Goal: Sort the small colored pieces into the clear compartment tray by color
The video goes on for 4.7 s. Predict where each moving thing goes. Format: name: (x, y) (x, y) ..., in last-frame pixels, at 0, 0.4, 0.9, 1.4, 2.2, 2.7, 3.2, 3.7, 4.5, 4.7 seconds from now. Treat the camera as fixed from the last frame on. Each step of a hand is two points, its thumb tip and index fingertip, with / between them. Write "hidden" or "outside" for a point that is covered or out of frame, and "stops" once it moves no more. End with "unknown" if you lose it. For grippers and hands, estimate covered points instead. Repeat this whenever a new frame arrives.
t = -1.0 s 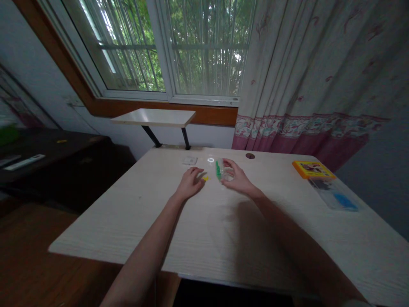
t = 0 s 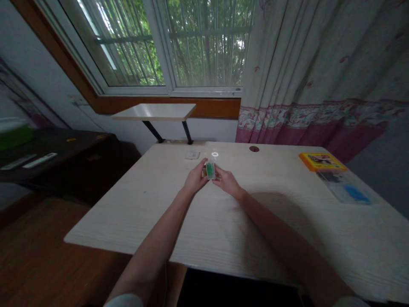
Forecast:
clear plastic box: (210, 171) (210, 170) (210, 170) (211, 167) (205, 165) (186, 161) (183, 165) (190, 163) stops
clear plastic box: (353, 193) (353, 193) (353, 193) (353, 193) (353, 193) (353, 193) (353, 193) (346, 191) (311, 193) (276, 176)
small blue pieces: (357, 194) (357, 194) (357, 194) (357, 194) (357, 194) (357, 194) (357, 194) (341, 195) (320, 196) (275, 177)
left hand: (210, 177)/(207, 159) (209, 176)/(206, 159) (205, 176)/(205, 158) (201, 173)/(203, 163) (209, 173)/(205, 165) (183, 160)/(179, 159) (182, 165)/(170, 160) (190, 166)/(185, 162) (190, 164)/(186, 159) (199, 168)/(198, 160)
right hand: (213, 180)/(210, 164) (213, 179)/(210, 164) (219, 176)/(214, 162) (223, 174)/(218, 163) (217, 177)/(208, 166) (217, 177)/(209, 168) (226, 177)/(219, 171) (337, 196)/(336, 184) (317, 202)/(307, 185) (278, 185)/(273, 163)

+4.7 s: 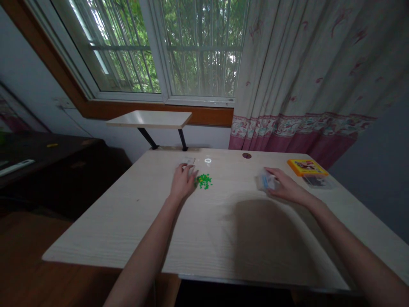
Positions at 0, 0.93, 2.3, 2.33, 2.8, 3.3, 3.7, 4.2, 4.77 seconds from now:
clear plastic box: (268, 182) (211, 178) (210, 177) (210, 177) (209, 177) (208, 176) (207, 177) (207, 174) (206, 172)
small blue pieces: (267, 182) (208, 178) (208, 178) (208, 179) (207, 179) (207, 178) (206, 180) stops
left hand: (195, 175)/(194, 167) (206, 184)/(206, 167) (207, 184)/(205, 166) (207, 185)/(205, 166) (206, 185)/(204, 166) (206, 185)/(205, 167) (204, 185)/(205, 167) (200, 184)/(202, 166) (202, 182)/(204, 167)
right hand: (270, 190)/(264, 170) (211, 188)/(211, 169) (210, 188)/(211, 167) (211, 188)/(210, 167) (210, 188)/(209, 169) (210, 188)/(208, 171) (210, 186)/(209, 169) (216, 182)/(212, 168) (214, 183)/(213, 168)

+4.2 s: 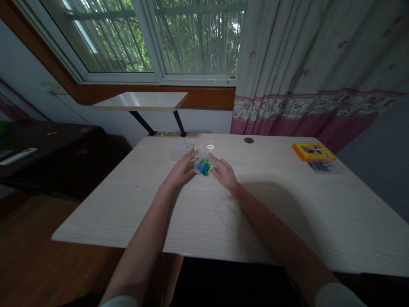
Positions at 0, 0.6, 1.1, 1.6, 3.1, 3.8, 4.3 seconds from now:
clear plastic box: (204, 160) (203, 158) (187, 151) (169, 170) (176, 165) stops
clear plastic box: (324, 167) (324, 167) (324, 167) hidden (231, 161) (205, 166) (206, 164)
small dark brown pieces: (321, 167) (321, 167) (321, 167) hidden (227, 162) (204, 167) (206, 165)
left hand: (197, 170)/(199, 152) (199, 168)/(200, 153) (195, 158)/(192, 152) (165, 169)/(167, 174) (181, 171)/(174, 164) (205, 172)/(202, 154) (207, 172)/(202, 152)
right hand: (214, 168)/(209, 153) (212, 169)/(211, 153) (227, 163)/(220, 154) unknown

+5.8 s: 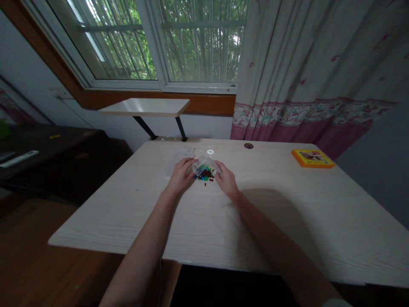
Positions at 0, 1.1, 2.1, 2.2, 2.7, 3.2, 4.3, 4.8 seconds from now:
clear plastic box: (206, 165) (173, 162) (173, 180) (174, 180) (174, 179) (171, 181) (164, 184) (164, 184)
yellow Lego box: (313, 158) (313, 158) (306, 158) (300, 160) (270, 169) (261, 166) (208, 160) (212, 158)
left hand: (195, 171)/(198, 161) (171, 164)/(171, 164) (187, 180)/(183, 167) (189, 179)/(186, 168) (186, 178)/(186, 168) (191, 177)/(187, 166) unknown
right hand: (218, 174)/(213, 162) (241, 164)/(234, 158) (306, 168)/(311, 162) (301, 170)/(305, 163) (270, 179)/(269, 169) (260, 178)/(253, 154) (215, 179)/(213, 145) (227, 176)/(217, 152)

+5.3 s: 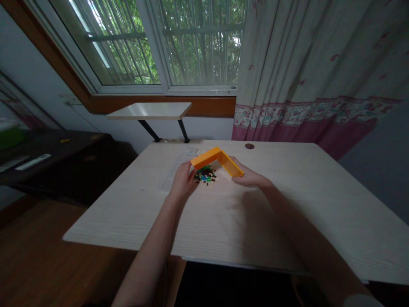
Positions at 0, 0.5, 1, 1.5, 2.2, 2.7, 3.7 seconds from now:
yellow Lego box: (217, 159) (225, 160) (217, 161) (204, 161) (164, 175) (145, 182) (146, 181)
small green pieces: (204, 172) (204, 172) (204, 172) (204, 172) (204, 172) (195, 176) (197, 176)
right hand: (234, 178)/(224, 157) (247, 157)/(242, 150) (228, 161)/(225, 151) (205, 178)/(199, 165) (201, 195)/(204, 165) (194, 187)/(193, 171) (195, 180)/(194, 177)

